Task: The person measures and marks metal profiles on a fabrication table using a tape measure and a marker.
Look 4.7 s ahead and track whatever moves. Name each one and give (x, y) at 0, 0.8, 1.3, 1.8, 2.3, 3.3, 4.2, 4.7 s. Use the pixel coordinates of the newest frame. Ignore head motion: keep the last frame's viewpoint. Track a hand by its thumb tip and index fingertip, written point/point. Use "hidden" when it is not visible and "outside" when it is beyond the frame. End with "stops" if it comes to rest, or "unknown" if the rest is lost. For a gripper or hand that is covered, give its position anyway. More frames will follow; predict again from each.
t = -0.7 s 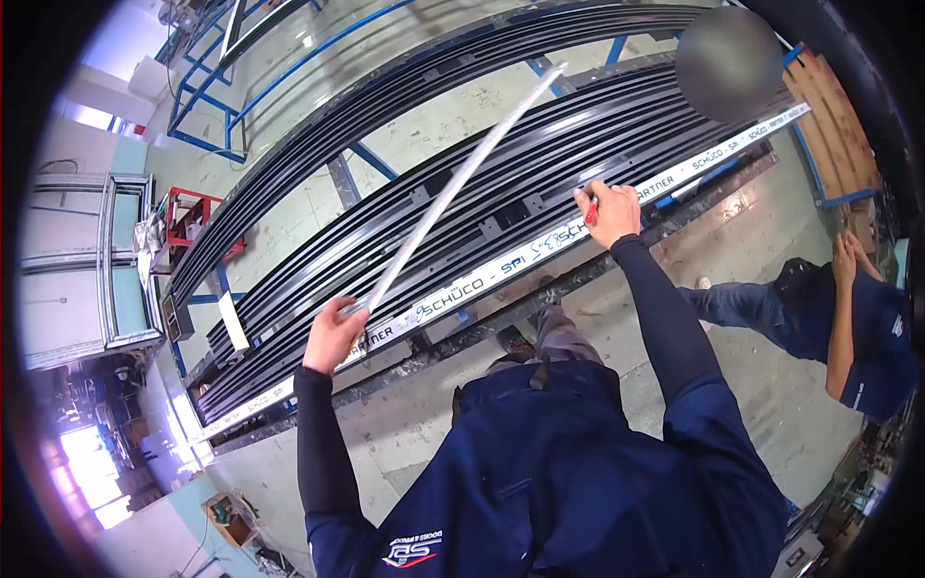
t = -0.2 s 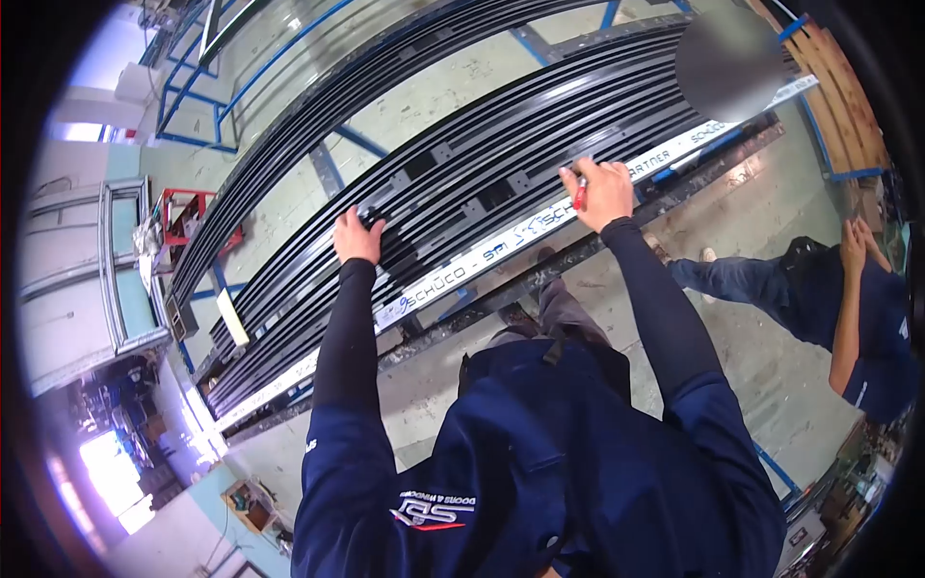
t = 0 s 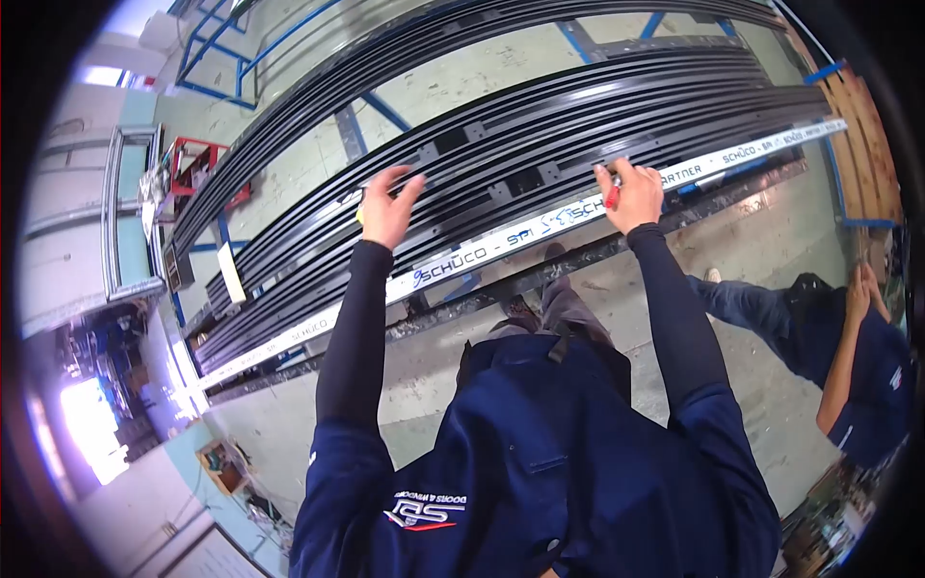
red marker pen: (613, 192) (615, 193) (509, 228) (474, 226) (555, 193) (577, 200) (699, 344) (684, 314)
red marker cap: hidden (456, 294) (437, 239) hidden hidden hidden hidden hidden
left hand: (418, 187)/(403, 174) (429, 304)/(446, 293) (445, 247)/(440, 237) (444, 253)/(442, 244) (453, 249)/(444, 229) (454, 299)/(435, 255) (442, 288)/(411, 261) (446, 292)/(416, 264)
right hand: (601, 169)/(615, 177) (601, 170)/(609, 172) (479, 221)/(481, 230) (444, 239)/(453, 241) (539, 192)/(547, 192) (566, 201)/(576, 199) (694, 341)/(693, 343) (679, 306)/(681, 305)

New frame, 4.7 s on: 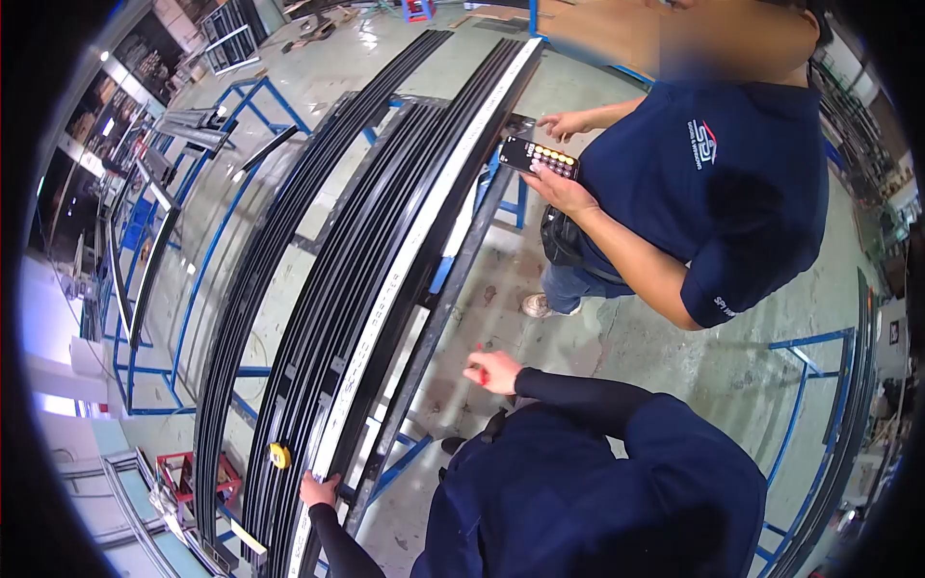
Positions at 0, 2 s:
red marker pen: (481, 374) (307, 436)
left hand: (337, 478)/(310, 473) (253, 552)/(251, 551)
right hand: (467, 374)/(473, 370) (297, 440)/(310, 438)

